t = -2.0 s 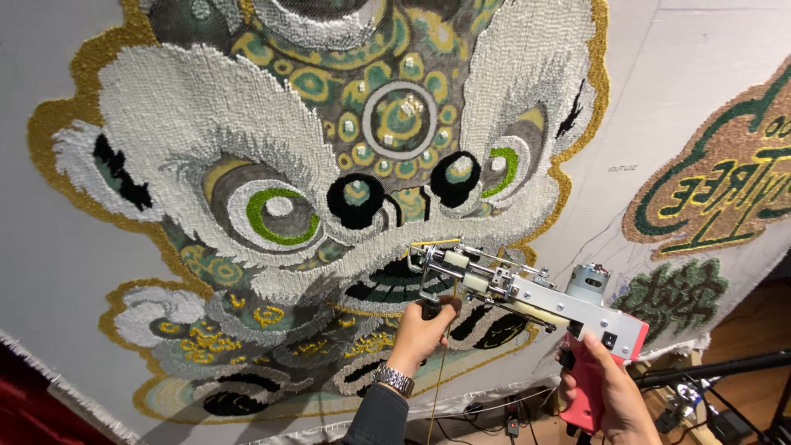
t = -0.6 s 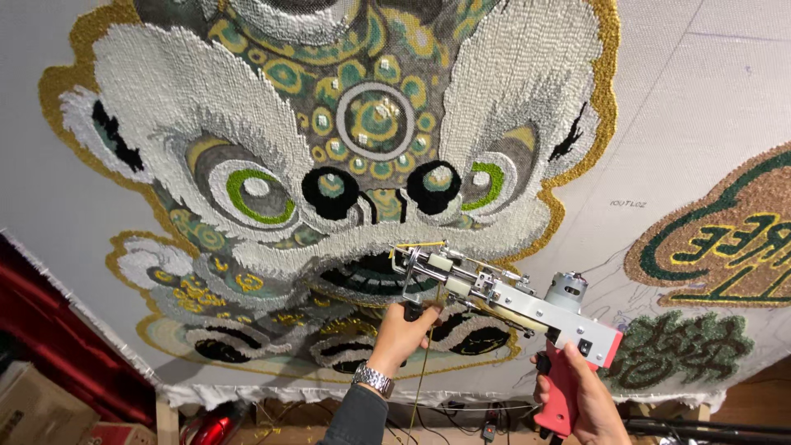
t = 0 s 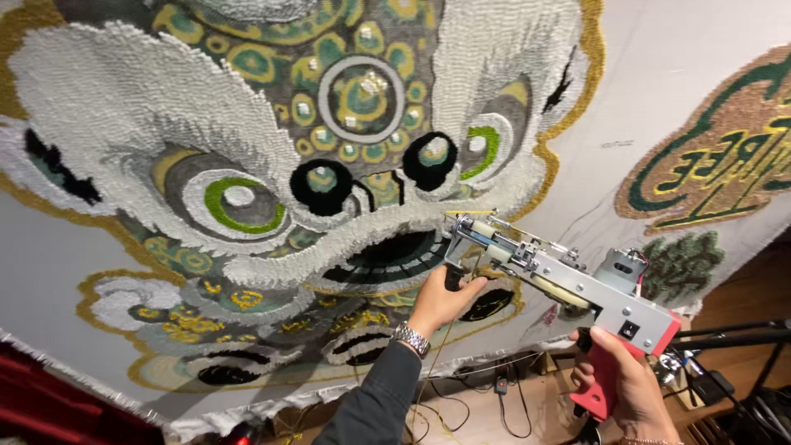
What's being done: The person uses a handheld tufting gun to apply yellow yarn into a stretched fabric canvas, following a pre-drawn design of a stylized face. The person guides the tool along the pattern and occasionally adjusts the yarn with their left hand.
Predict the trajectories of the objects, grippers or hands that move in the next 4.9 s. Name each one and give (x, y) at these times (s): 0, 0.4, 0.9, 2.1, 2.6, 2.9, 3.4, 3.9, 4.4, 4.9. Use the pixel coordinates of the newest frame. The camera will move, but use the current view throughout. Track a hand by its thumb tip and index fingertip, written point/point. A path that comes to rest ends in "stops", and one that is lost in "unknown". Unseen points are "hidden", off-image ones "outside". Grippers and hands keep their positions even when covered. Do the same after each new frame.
silver and red tufting gun threaded with yellow yarn: (577, 287) (603, 293) (595, 276) (587, 247) (599, 258) (594, 255) (594, 254) (583, 246) (543, 247) (523, 244)
left hand: (484, 284)/(462, 290) (501, 285)/(487, 279) (486, 263)/(478, 271) (478, 248)/(471, 261) (484, 257)/(475, 266) (479, 254)/(471, 265) (479, 254)/(472, 264) (482, 245)/(474, 250) (480, 232)/(473, 234) (471, 221)/(465, 222)
right hand: (597, 334)/(578, 339) (617, 340)/(598, 345) (607, 322)/(588, 327) (603, 291)/(593, 295) (621, 301)/(593, 309) (613, 294)/(587, 304) (610, 294)/(586, 304) (590, 288)/(578, 296) (537, 292)/(547, 282) (520, 290)/(530, 275)

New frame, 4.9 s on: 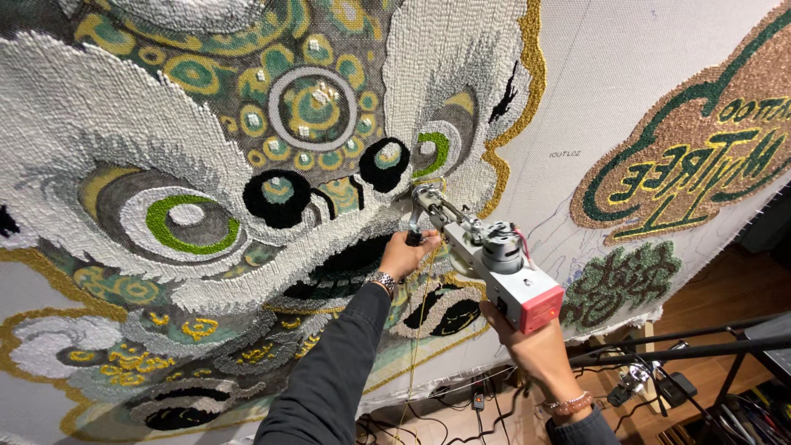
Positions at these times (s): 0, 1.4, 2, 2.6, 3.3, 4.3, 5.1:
silver and red tufting gun threaded with yellow yarn: (489, 262) (528, 264) (564, 276) (551, 271) (519, 257) (508, 254) (533, 258)
left hand: (438, 241)/(434, 242) (459, 252)/(454, 241) (474, 265)/(472, 262) (459, 265)/(459, 276) (450, 247)/(446, 251) (442, 238)/(442, 235) (460, 248)/(455, 236)
right hand: (486, 310)/(496, 294) (536, 314)/(533, 318) (582, 327)/(559, 324) (564, 317)/(540, 320) (521, 297)/(515, 301) (509, 293)/(509, 303) (544, 305)/(534, 307)

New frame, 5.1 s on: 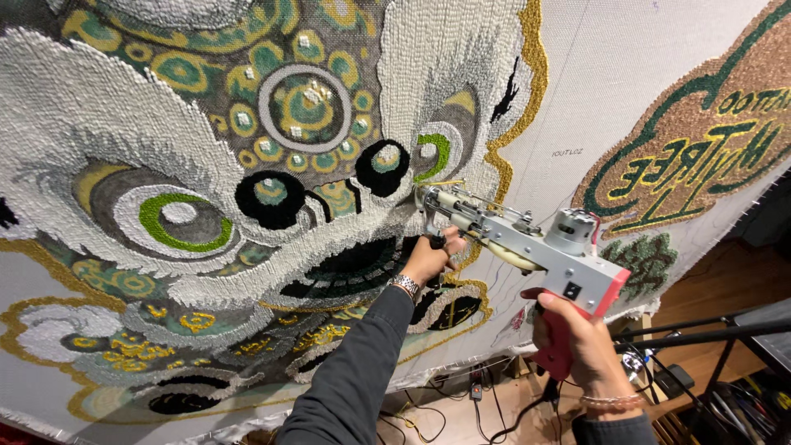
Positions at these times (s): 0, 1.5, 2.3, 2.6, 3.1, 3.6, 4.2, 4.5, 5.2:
silver and red tufting gun threaded with yellow yarn: (536, 252) (549, 259) (517, 246) (512, 244) (511, 239) (513, 244) (565, 258) (577, 267) (555, 260)
left hand: (463, 241)/(459, 229) (465, 254)/(462, 260) (443, 237)/(447, 238) (442, 231)/(442, 235) (443, 223)/(443, 226) (447, 227)/(448, 229) (477, 250)/(478, 251) (483, 257)/(483, 258) (465, 260)/(466, 265)
right hand: (546, 299)/(536, 301) (562, 304)/(537, 305) (518, 290)/(505, 291) (512, 287)/(503, 295) (511, 280)/(505, 288) (516, 287)/(514, 293) (586, 308)/(562, 304) (597, 317)/(565, 314) (572, 306)/(545, 309)

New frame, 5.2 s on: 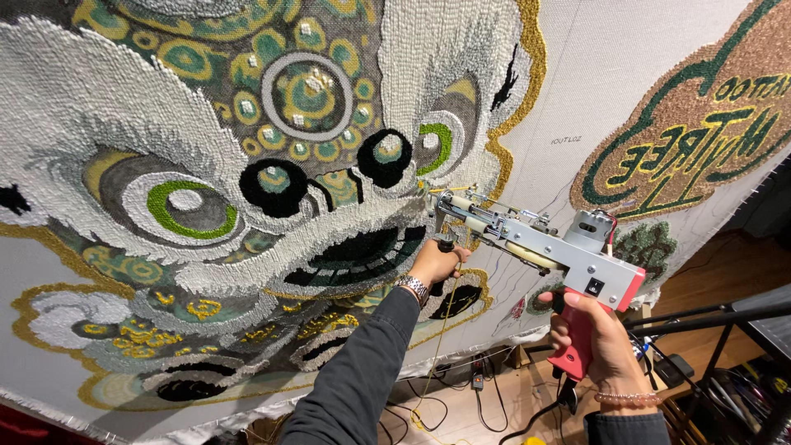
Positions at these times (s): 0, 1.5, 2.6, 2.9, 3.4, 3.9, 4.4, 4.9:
silver and red tufting gun threaded with yellow yarn: (555, 251) (504, 241) (580, 258) (587, 260) (558, 260) stops
left hand: (465, 251)/(466, 256) (440, 218)/(437, 230) (481, 254)/(492, 254) (482, 250)/(490, 250) (465, 265)/(464, 268) stops
right hand: (571, 296)/(544, 299) (504, 283)/(500, 292) (606, 310)/(580, 306) (611, 316)/(576, 308) (583, 308)/(545, 307) (576, 301)/(541, 304) (584, 302)/(547, 304) (582, 303)/(544, 304)

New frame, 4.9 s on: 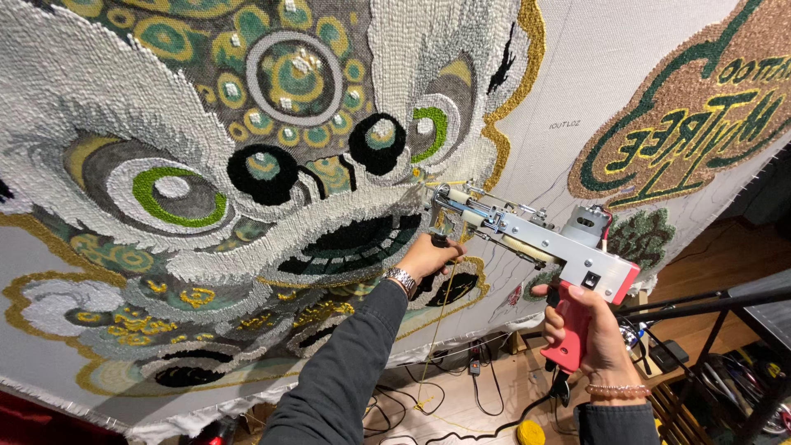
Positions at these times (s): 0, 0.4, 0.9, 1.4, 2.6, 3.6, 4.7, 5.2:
silver and red tufting gun threaded with yellow yarn: (551, 245) (549, 242) (533, 232) (499, 225) (515, 234) (557, 248) (555, 249) (540, 238)
left hand: (460, 249)/(461, 252) (459, 245)/(459, 247) (449, 231)/(446, 236) (419, 210)/(402, 218) (444, 214)/(434, 222) (465, 244)/(471, 245) (459, 248)/(461, 251) (452, 238)/(455, 242)
right hand: (575, 288)/(537, 289) (570, 283)/(534, 287) (546, 274)/(518, 275) (500, 265)/(480, 273) (520, 279)/(510, 277) (576, 299)/(540, 295) (574, 297)/(536, 293) (558, 283)/(523, 282)

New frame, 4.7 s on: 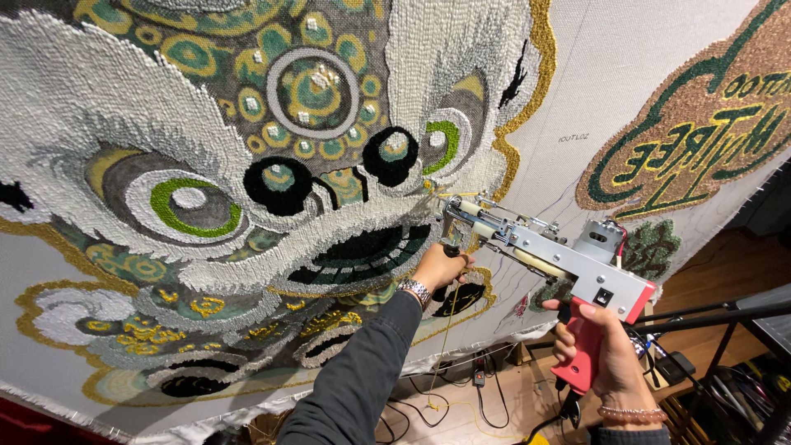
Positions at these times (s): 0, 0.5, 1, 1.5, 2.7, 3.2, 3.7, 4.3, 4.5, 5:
silver and red tufting gun threaded with yellow yarn: (565, 260) (549, 249) (522, 235) (516, 240) (512, 249) (567, 252) (597, 252) (607, 277) (603, 278) (597, 277)
left hand: (468, 258)/(470, 261) (460, 248)/(463, 252) (446, 229)/(445, 233) (440, 225)/(428, 239) (452, 221)/(448, 225) (484, 240)/(484, 241) (501, 246)/(491, 239) (429, 181)/(415, 187) (426, 173)/(415, 181) (424, 183)/(415, 184)
right hand: (586, 307)/(547, 304) (569, 293)/(534, 293) (526, 278)/(503, 280) (517, 280)/(495, 288) (518, 297)/(522, 298) (597, 304)/(578, 293) (634, 314)/(589, 296) (635, 338)/(590, 316) (631, 341)/(595, 325) (627, 334)/(589, 320)

